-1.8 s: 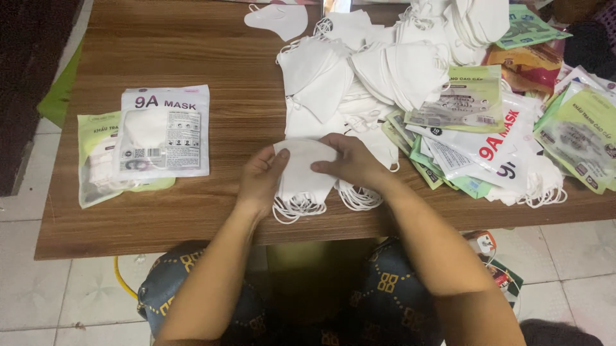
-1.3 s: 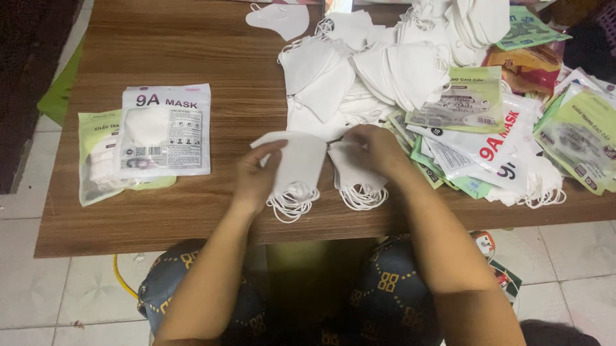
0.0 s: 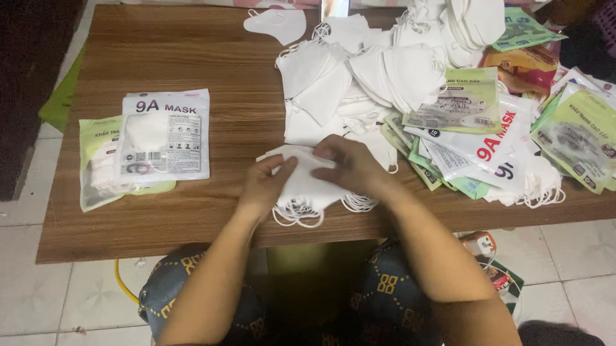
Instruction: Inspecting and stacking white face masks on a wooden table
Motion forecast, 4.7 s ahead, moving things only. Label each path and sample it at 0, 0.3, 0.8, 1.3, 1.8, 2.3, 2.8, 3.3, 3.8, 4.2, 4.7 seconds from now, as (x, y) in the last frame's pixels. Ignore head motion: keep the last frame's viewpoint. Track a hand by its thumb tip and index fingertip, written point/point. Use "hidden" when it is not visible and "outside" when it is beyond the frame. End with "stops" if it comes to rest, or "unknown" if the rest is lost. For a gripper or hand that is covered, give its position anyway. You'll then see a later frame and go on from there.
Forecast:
white folded face mask: (312, 180) (300, 170) (300, 170) (295, 165) (297, 168) (297, 169) (298, 170) (297, 171) (295, 171) hidden hidden
white folded face mask: hidden (361, 163) (361, 163) (361, 163) (355, 162) (356, 165) (357, 165) (357, 164) (347, 163) (322, 181) (308, 175)
left hand: (297, 162)/(299, 158) (283, 154)/(285, 153) (281, 156)/(281, 153) (266, 146)/(273, 148) (273, 151)/(276, 150) (275, 152)/(278, 150) (276, 152)/(278, 150) (276, 152)/(278, 150) (280, 154)/(283, 150) (290, 159)/(294, 156) (284, 157)/(288, 155)
right hand: (316, 176)/(316, 152) (342, 236)/(314, 227) (349, 199)/(332, 190) (361, 156)/(352, 137) (352, 172)/(354, 148) (357, 171)/(361, 155) (361, 153)/(355, 139) (362, 149)/(359, 143) (356, 139)/(348, 133) (326, 155)/(323, 152) (349, 156)/(346, 136)

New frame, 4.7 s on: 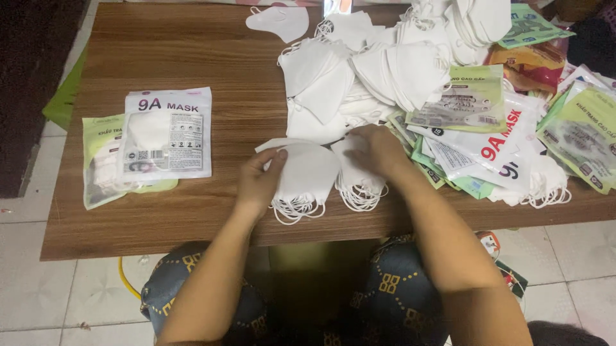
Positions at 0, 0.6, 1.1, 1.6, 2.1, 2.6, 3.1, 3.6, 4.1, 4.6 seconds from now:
white folded face mask: (360, 162) (362, 162) (335, 175) (317, 183) (305, 172) (305, 172) (307, 171) (307, 172) (306, 172) (301, 171)
left hand: (286, 154)/(290, 152) (283, 150)/(286, 147) (288, 152)/(291, 150) (298, 160)/(301, 157) (283, 152)/(286, 150) stops
right hand: (351, 154)/(349, 134) (359, 147)/(360, 141) (333, 158)/(333, 149) (316, 164)/(316, 158) (349, 164)/(351, 140) (353, 159)/(352, 144) (360, 151)/(356, 135) (361, 159)/(359, 147) (362, 153)/(362, 141) (358, 135)/(359, 126)

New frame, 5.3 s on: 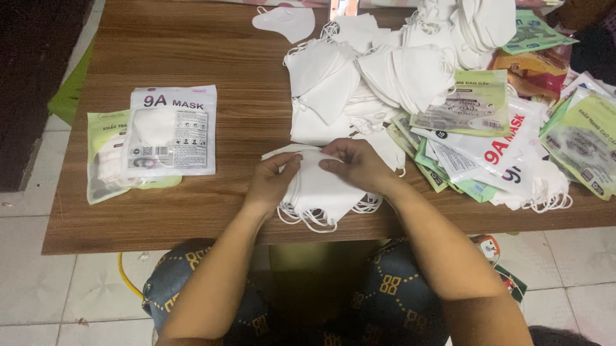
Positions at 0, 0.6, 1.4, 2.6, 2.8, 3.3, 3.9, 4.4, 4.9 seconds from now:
stack of white face masks: (296, 182) (298, 182) (298, 175) (309, 174) (302, 176) (300, 174) (298, 172) (302, 174) (298, 178)
white folded face mask: (325, 185) (315, 187) (310, 169) (315, 171) (307, 173) (306, 170) (304, 168) (307, 170) (301, 173)
white folded face mask: hidden hidden hidden (354, 164) (354, 164) (354, 164) (363, 165) (363, 166) (343, 172)
left hand: (299, 158)/(304, 155) (296, 158)/(302, 155) (283, 149)/(287, 147) (299, 153)/(300, 150) (291, 151)/(294, 163) (291, 155)/(289, 151) (280, 145)/(282, 143) (287, 149)/(285, 145) (294, 151)/(295, 148)
right hand: (324, 166)/(321, 157) (306, 174)/(302, 151) (328, 156)/(331, 151) (357, 127)/(351, 115) (305, 196)/(356, 95) (304, 123)/(243, 137) (358, 162)/(360, 142) (363, 154)/(365, 144) (340, 157)/(342, 144)

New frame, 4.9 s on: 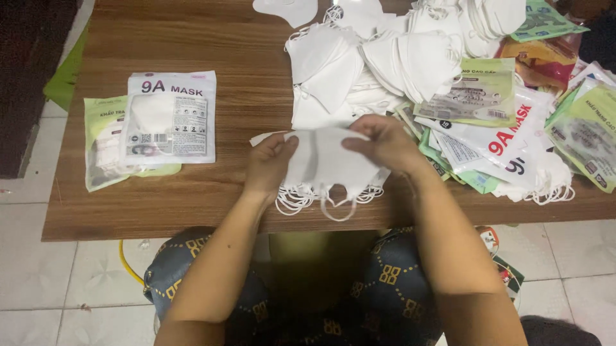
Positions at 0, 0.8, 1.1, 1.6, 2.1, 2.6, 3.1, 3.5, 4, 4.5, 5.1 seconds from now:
white folded face mask: (345, 161) (312, 162) (313, 165) (305, 157) (306, 158) (307, 158) (306, 158) (304, 156) hidden hidden hidden
white folded face mask: hidden (373, 147) (373, 147) (373, 147) (366, 153) (372, 154) (377, 153) (386, 138) (343, 170) (316, 164) (310, 165)
white folded face mask: hidden hidden hidden hidden hidden hidden hidden (399, 156) (399, 156) (365, 153) (371, 132)
left hand: (295, 139)/(296, 136) (293, 136)/(295, 128) (308, 152)/(313, 138) (290, 145)/(294, 134) (292, 144)/(294, 134) (294, 145)/(296, 135) (293, 144)/(295, 135) (293, 144)/(293, 135) (294, 143)/(297, 141) (287, 138)/(290, 138) (288, 139)/(291, 140)
right hand: (342, 146)/(345, 132) (313, 158)/(315, 138) (314, 150)/(316, 142) (367, 152)/(372, 136) (367, 146)/(374, 137) (370, 145)/(369, 136) (371, 139)/(372, 128) (381, 120)/(382, 112) (332, 151)/(329, 143) (361, 151)/(363, 132) (379, 117)/(382, 109)

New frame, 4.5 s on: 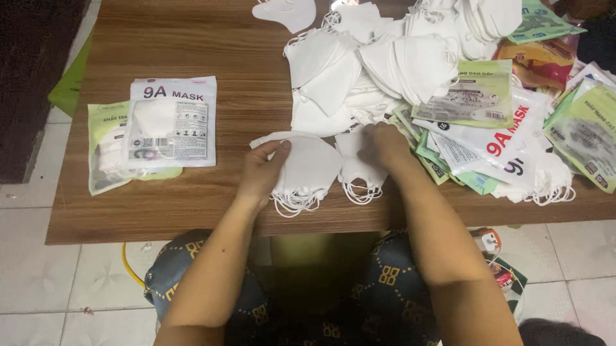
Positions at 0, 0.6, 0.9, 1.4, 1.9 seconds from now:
white folded face mask: (363, 157) (367, 136) (347, 155) (319, 174) (307, 166)
left hand: (287, 143)/(290, 143) (288, 143)/(292, 144) (290, 144)/(293, 145) (299, 149)/(303, 148) (291, 144)/(296, 144)
right hand: (361, 155)/(363, 136) (378, 121)/(381, 113) (351, 140)/(348, 134) (321, 158)/(322, 155) (353, 150)/(355, 131)

